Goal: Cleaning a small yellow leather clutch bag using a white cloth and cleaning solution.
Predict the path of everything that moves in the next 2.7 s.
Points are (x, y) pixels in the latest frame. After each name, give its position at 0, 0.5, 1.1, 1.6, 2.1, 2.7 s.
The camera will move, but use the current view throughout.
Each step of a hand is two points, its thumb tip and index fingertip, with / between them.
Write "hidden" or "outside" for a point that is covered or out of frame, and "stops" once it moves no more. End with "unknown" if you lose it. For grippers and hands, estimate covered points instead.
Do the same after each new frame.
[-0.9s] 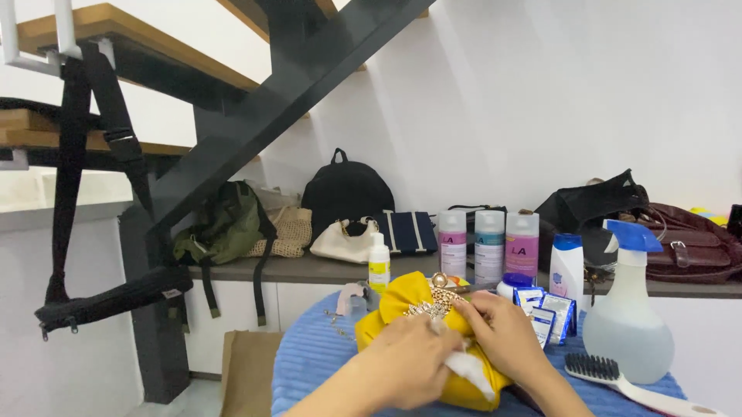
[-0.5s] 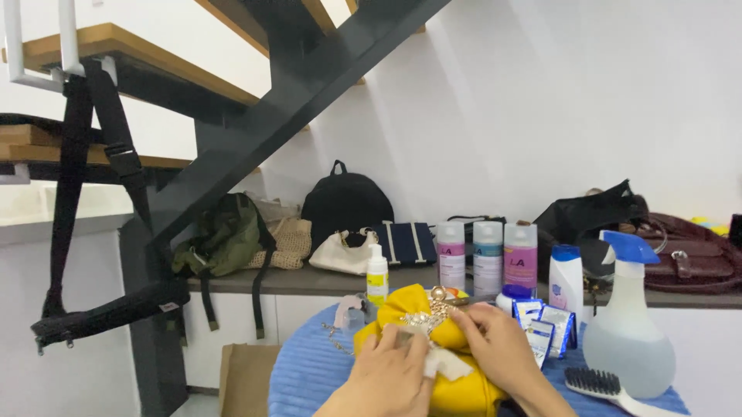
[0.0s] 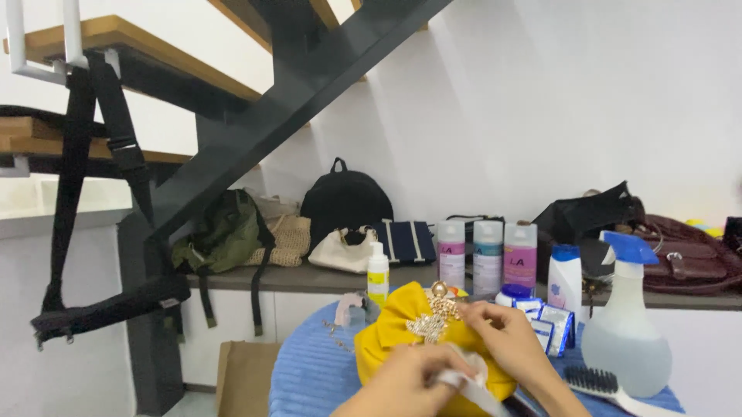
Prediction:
yellow clutch bag with jeweled clasp: (427, 344) (430, 341) (435, 341) (426, 347) (421, 359) (416, 366)
white cloth: (470, 382) (481, 321) (507, 314) (452, 309) (441, 315) (448, 371)
left hand: (456, 380)/(474, 382) (448, 272)/(454, 268) (457, 375)/(438, 305) (443, 365)/(442, 290) (413, 369)/(396, 342) (411, 372)/(404, 364)
right hand: (463, 311)/(460, 330) (493, 306)/(480, 300) (530, 297)/(528, 281) (456, 336)/(458, 337) (460, 322)/(442, 320) (454, 389)/(452, 390)

